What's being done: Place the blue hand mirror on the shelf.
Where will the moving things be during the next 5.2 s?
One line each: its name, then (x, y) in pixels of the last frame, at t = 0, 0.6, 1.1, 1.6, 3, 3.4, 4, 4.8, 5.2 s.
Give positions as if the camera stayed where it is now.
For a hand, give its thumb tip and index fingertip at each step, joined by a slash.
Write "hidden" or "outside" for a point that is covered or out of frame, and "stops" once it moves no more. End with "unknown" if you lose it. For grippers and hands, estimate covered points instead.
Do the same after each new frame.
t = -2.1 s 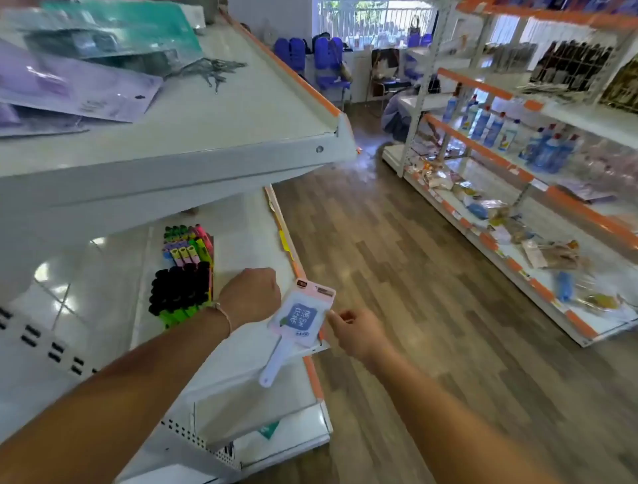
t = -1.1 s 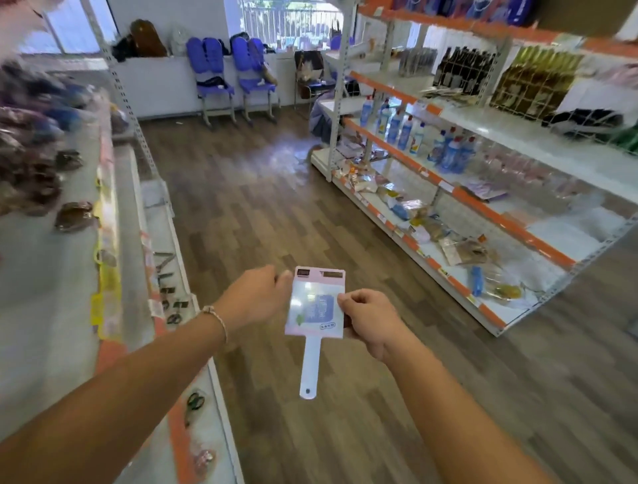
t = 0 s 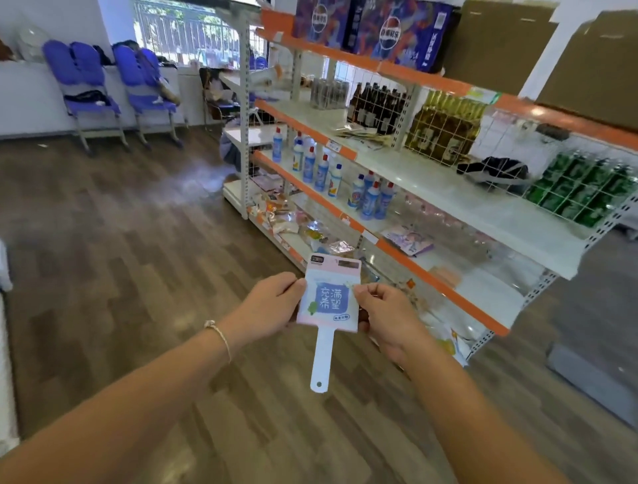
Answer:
blue hand mirror: (329, 305) (315, 216) (315, 161) (289, 149) (286, 121) (304, 122) (303, 116) (293, 118) (295, 110)
left hand: (304, 278)/(297, 301) (300, 190)/(305, 208) (307, 137)/(312, 150) (278, 127)/(281, 139) (280, 100)/(282, 110) (296, 105)/(297, 110) (297, 101)/(294, 105) (284, 104)/(282, 107) (293, 101)/(295, 104)
right hand: (358, 288)/(351, 296) (336, 197)/(332, 201) (338, 139)/(335, 144) (310, 130)/(309, 133) (302, 105)/(302, 105) (313, 114)/(313, 115) (306, 108)/(304, 109) (292, 108)/(295, 110) (298, 106)/(300, 109)

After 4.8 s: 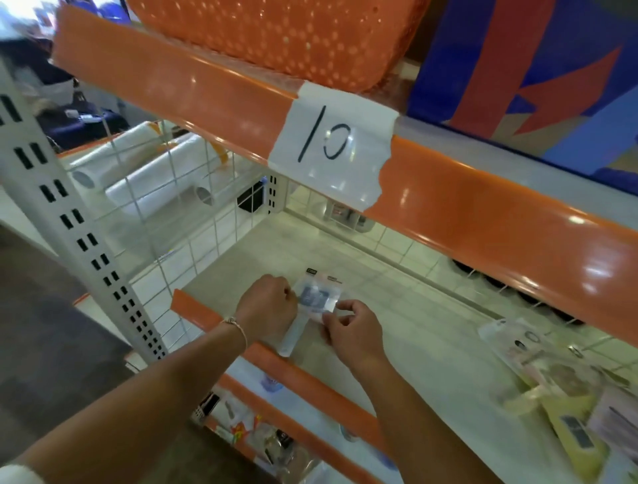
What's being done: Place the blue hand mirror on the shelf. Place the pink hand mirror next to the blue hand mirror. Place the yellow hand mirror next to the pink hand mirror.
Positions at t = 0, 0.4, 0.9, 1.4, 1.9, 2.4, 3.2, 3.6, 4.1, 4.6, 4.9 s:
blue hand mirror: (314, 301) (317, 279) (301, 300) stops
pink hand mirror with pale blue handle: (618, 423) (618, 423) (618, 423) (618, 423) (615, 427) (499, 350) (335, 296) (326, 293) (330, 280) (318, 288) (318, 288)
left hand: (286, 292)/(283, 306) (331, 292)/(332, 290) (460, 345)/(458, 333) (590, 453)/(572, 449) outside (497, 388)/(497, 409) (319, 318)/(315, 333) (293, 304)/(286, 320) (365, 313)/(349, 309) (526, 381)/(507, 372) (540, 408)/(515, 389)
right hand: (325, 310)/(334, 307) (360, 319)/(362, 320) (489, 370)/(485, 368) outside outside (579, 426)/(571, 436) (386, 355)/(384, 360) (383, 353)/(381, 355) (453, 368)/(449, 370) (557, 413)/(550, 410) (576, 440)/(571, 437)

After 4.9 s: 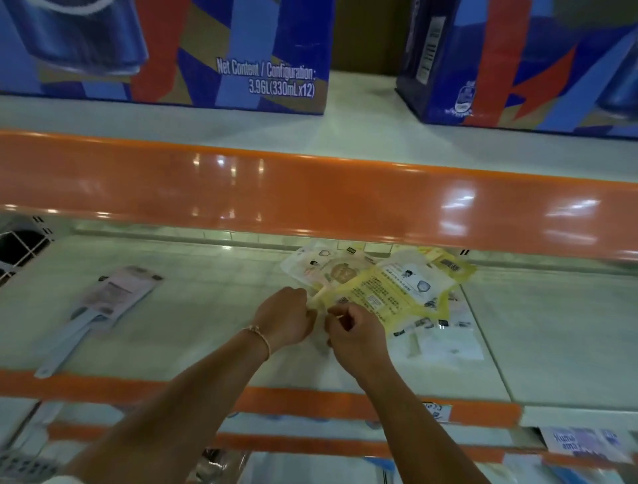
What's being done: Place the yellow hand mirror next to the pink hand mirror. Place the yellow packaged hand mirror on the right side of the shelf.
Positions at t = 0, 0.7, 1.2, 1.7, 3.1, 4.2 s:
yellow hand mirror: (340, 273) (311, 281) (208, 271) (117, 288) (118, 294) (118, 294)
yellow and white packet: (391, 292) (391, 292) (391, 292) (391, 292) (381, 296) (387, 346)
left hand: (316, 303)/(304, 299) (295, 314)/(287, 322) (187, 299)/(179, 312) (99, 319)/(103, 329) (344, 285)/(330, 285) (356, 313)/(357, 333)
right hand: (330, 314)/(326, 313) (320, 314)/(315, 317) (227, 304)/(224, 307) (156, 325)/(150, 328) (389, 308)/(384, 304) (405, 338)/(400, 338)

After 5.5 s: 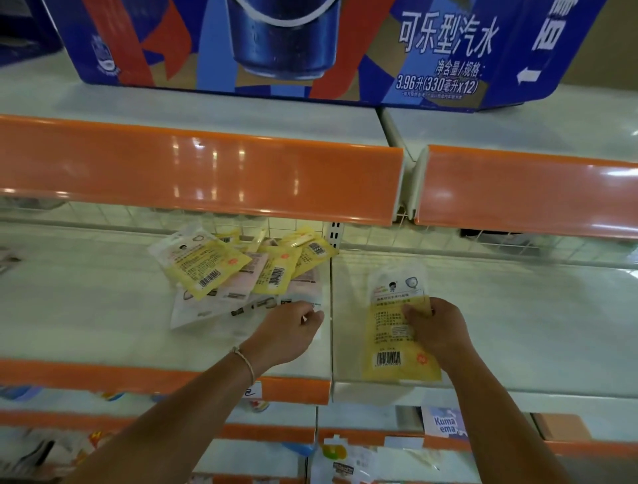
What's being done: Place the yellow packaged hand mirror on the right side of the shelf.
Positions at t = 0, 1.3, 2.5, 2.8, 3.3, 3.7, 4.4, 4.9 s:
yellow and white packet: (200, 259) (204, 261) (166, 288) (174, 304) (226, 309) (296, 315) (386, 324) (395, 325)
left hand: (322, 309)/(305, 329) (186, 280)/(184, 301) (96, 299)/(127, 294) (88, 318)/(141, 306) (165, 333)/(132, 333) (253, 339)/(253, 352) (320, 328)/(321, 324) (328, 318)/(328, 342)
right hand: (407, 306)/(405, 310) (235, 255)/(248, 247) (180, 275)/(184, 288) (185, 278)/(184, 291) (231, 284)/(232, 283) (305, 294)/(307, 290) (403, 305)/(403, 303) (417, 303)/(410, 310)

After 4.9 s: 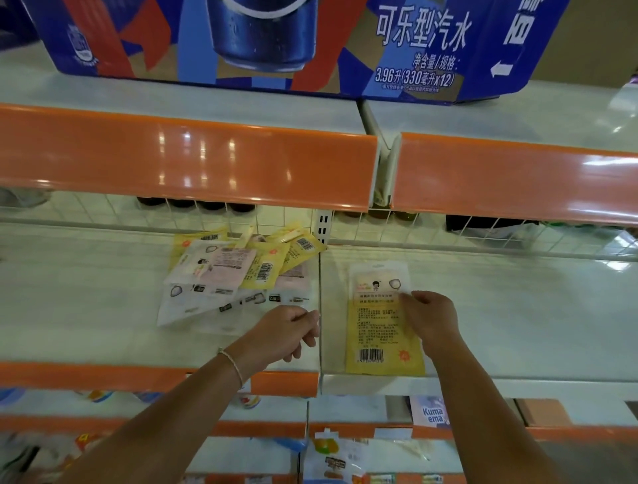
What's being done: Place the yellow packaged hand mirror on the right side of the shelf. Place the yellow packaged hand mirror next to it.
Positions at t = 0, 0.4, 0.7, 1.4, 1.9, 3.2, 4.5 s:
pink hand mirror with yellow handle: (227, 266) (227, 266) (227, 266) (226, 267) (209, 283) outside outside
left hand: (317, 311)/(316, 335) (296, 299)/(292, 337) (252, 297)/(259, 305) (165, 293)/(173, 291) (170, 279)/(173, 300) outside (84, 275)/(79, 284)
right hand: (404, 296)/(398, 302) (374, 289)/(382, 281) (310, 283)/(310, 282) (224, 282)/(221, 297) (206, 300)/(200, 308) (4, 295)/(6, 305) (157, 280)/(151, 282)

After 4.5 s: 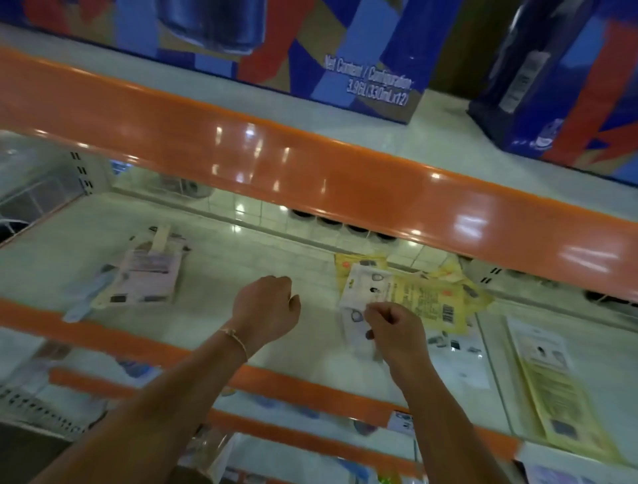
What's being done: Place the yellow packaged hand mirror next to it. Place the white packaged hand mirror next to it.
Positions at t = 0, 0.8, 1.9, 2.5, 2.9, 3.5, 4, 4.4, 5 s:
yellow and white packet: (409, 297) (395, 294) (412, 346) (475, 368) (534, 373) (545, 376) (556, 382) stops
yellow and white packet: (351, 269) (351, 269) (351, 269) (351, 269) (351, 269) (351, 269) (351, 269) (358, 292) (356, 298)
left hand: (297, 289)/(285, 295) (407, 332)/(398, 346) (428, 360)/(433, 346) (477, 357)/(471, 372) (511, 371)/(505, 378) (492, 360)/(489, 365) (420, 344)/(422, 352) (378, 333)/(381, 340) (329, 320)/(334, 327)
right hand: (370, 310)/(363, 310) (458, 328)/(446, 334) (457, 358)/(449, 357) (515, 376)/(515, 369) (573, 386)/(571, 376) (583, 380)/(585, 367) (463, 341)/(458, 331) (412, 337)/(414, 342) (398, 336)/(404, 325)

